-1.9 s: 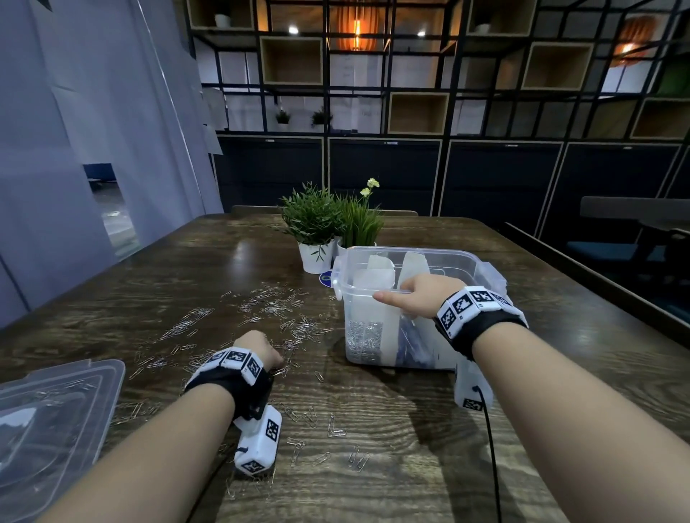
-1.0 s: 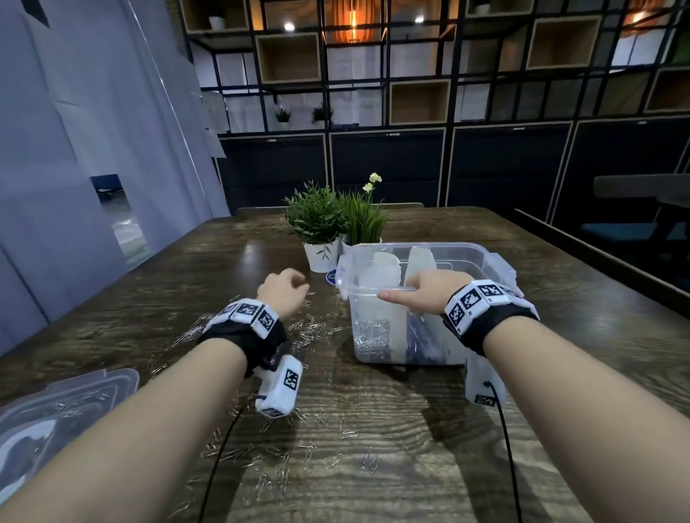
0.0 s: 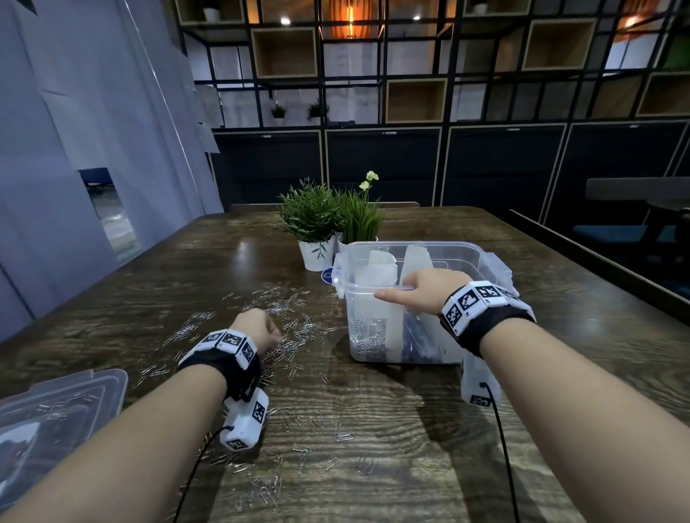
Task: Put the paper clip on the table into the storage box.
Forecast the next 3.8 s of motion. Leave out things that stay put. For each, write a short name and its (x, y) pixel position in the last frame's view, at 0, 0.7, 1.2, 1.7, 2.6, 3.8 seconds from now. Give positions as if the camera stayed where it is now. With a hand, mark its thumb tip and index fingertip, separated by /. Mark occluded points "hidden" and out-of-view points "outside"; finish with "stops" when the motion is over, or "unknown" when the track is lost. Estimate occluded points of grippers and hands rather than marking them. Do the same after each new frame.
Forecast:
left hand: (280, 340)/(278, 341) (358, 255)/(359, 261) (269, 375)/(250, 351) (268, 362)/(263, 364) (359, 268)/(360, 272) (293, 365)/(285, 358)

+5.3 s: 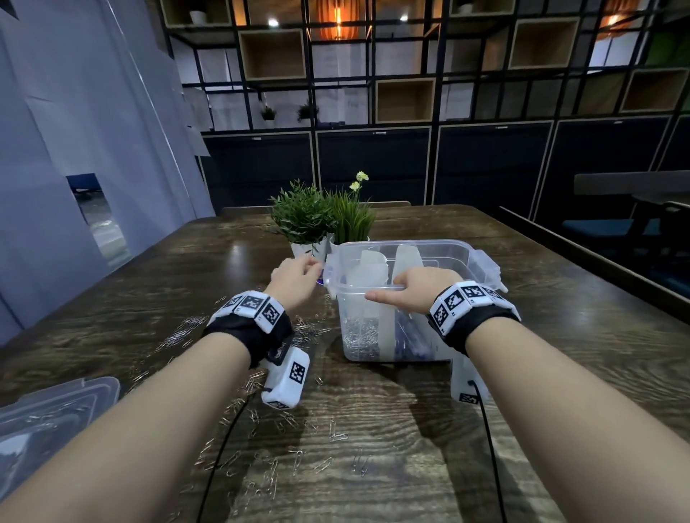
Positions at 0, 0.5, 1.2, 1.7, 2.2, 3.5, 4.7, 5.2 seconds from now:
clear plastic storage box with dividers: (411, 301) (409, 300) (409, 301) (410, 300) (411, 301) (408, 298) (427, 298) (438, 296)
left hand: (319, 263)/(318, 265) (300, 365)/(294, 341) (296, 350)/(283, 352) (346, 248)/(348, 251) (307, 320)/(292, 301) (306, 350)/(295, 328) (305, 320)/(304, 321) (395, 263)/(396, 265)
right hand: (364, 292)/(401, 303) (368, 291)/(405, 302) (366, 291)/(400, 304) (366, 291)/(396, 297) (365, 292)/(401, 304) (366, 290)/(404, 304) (382, 289)/(423, 305) (396, 286)/(434, 299)

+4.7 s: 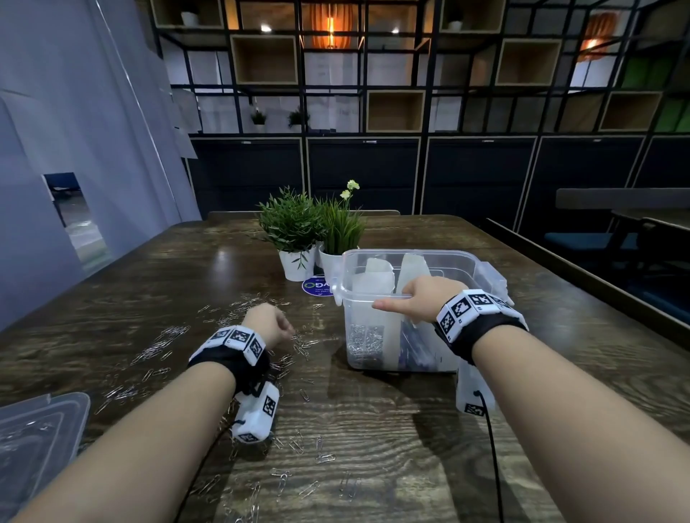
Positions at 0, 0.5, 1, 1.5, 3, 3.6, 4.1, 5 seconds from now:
clear plastic storage box with dividers: (417, 311) (428, 308) (436, 282) stops
silver paper clip: hidden hidden hidden hidden hidden (299, 316) (381, 247) hidden
silver paper clip: hidden hidden hidden hidden hidden (256, 323) (315, 249) hidden
left hand: (292, 332)/(292, 333) (387, 275)/(388, 277) (378, 267)/(384, 266) (317, 282)/(314, 285) (257, 328)/(255, 319) (256, 322)/(250, 322) (316, 252)/(311, 253) (330, 281)/(324, 277)
right hand: (373, 302)/(414, 318) (387, 299)/(425, 313) (396, 281)/(428, 287) (396, 277)/(427, 281) (304, 329)/(300, 333) (302, 314)/(301, 318) (386, 251)/(382, 250) (352, 229)/(354, 227)

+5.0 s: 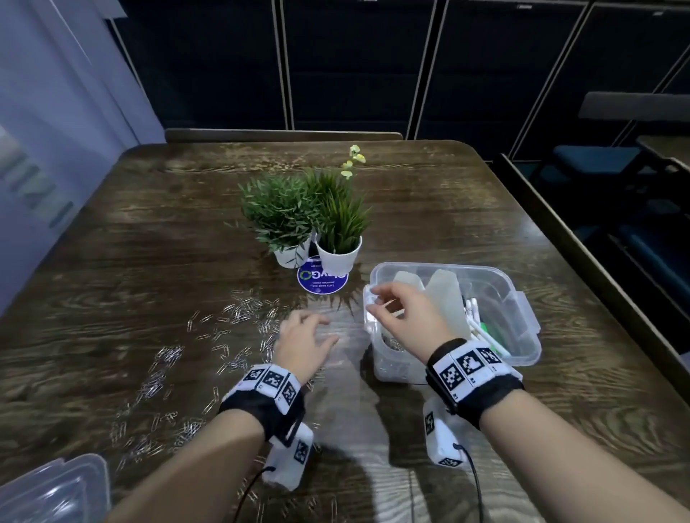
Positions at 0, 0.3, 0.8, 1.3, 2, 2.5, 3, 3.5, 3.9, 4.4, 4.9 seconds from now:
silver paper clip: hidden hidden hidden hidden (305, 380) (333, 331) (405, 310) hidden hidden hidden hidden
left hand: (337, 336)/(329, 322) (289, 386)/(274, 356) (270, 374)/(277, 369) (266, 362)/(272, 362) (267, 363)/(276, 366) (259, 352)/(264, 354) (369, 312)/(371, 313) (391, 301)/(400, 300) (272, 379)/(256, 347) (256, 378)/(250, 362) (255, 359)/(253, 363)
right hand: (367, 305)/(368, 291) (307, 378)/(313, 338) (309, 381)/(303, 367) (313, 378)/(307, 384) (315, 376)/(311, 378) (341, 336)/(337, 335) (408, 308)/(402, 309) (427, 296)/(420, 296) (308, 353)/(312, 323) (281, 385)/(268, 348) (294, 364)/(280, 364)

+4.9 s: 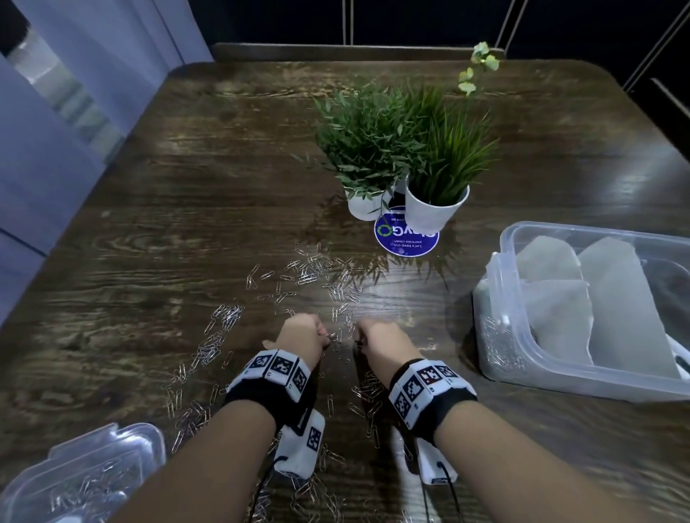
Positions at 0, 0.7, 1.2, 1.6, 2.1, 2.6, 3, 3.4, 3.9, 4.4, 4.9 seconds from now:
silver paper clip: hidden hidden hidden hidden hidden hidden hidden (327, 302) (450, 289) hidden hidden
silver paper clip: hidden hidden hidden hidden hidden hidden hidden (377, 321) (556, 312) hidden hidden
left hand: (327, 330)/(326, 336) (407, 301)/(405, 302) (575, 306)/(564, 309) (378, 290)/(373, 277) (304, 280)/(292, 255) (308, 280)/(306, 275) (312, 285)/(314, 289) (320, 301)/(323, 303) (441, 287)/(444, 287) (550, 292)/(554, 288) (316, 324)/(304, 298)
right hand: (376, 343)/(358, 341) (545, 284)/(533, 280) (645, 254)/(621, 266) (443, 273)/(453, 250) (333, 305)/(335, 262) (353, 291)/(344, 288) (376, 310)/(368, 310) (386, 321)/(380, 321) (563, 301)/(552, 302) (634, 251)/(614, 271) (397, 317)/(402, 279)

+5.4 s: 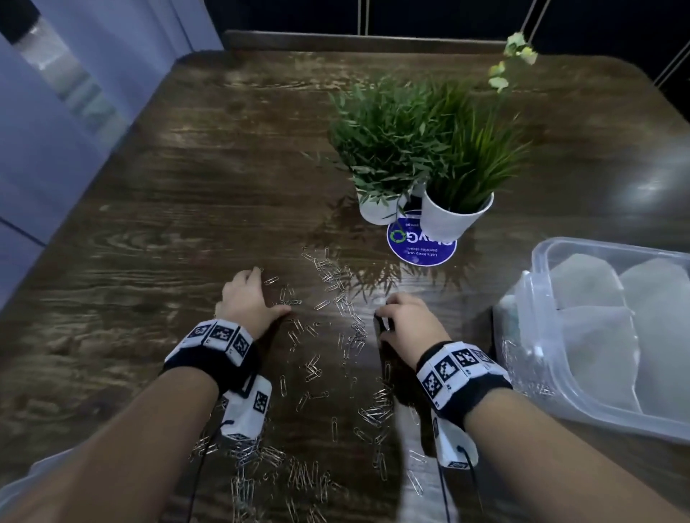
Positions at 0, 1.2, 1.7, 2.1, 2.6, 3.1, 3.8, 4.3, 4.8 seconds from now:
silver paper clip: hidden hidden hidden (301, 290) (307, 288) (424, 288) hidden hidden hidden
silver paper clip: hidden hidden hidden hidden (355, 331) (577, 322) hidden hidden hidden
left hand: (289, 304)/(254, 265) (285, 291)/(287, 293) (296, 294)/(291, 276) (297, 287)/(294, 286) (302, 285)/(300, 288) (418, 287)/(420, 292) (579, 309)/(567, 290) (322, 295)/(306, 261) (316, 271)/(315, 239)
right hand: (382, 333)/(377, 318) (371, 325)/(367, 329) (354, 320)/(350, 318) (358, 324)/(353, 324) (366, 330)/(358, 332) (591, 326)/(578, 323) (632, 256)/(607, 275) (353, 320)/(358, 270) (317, 310)/(321, 248)

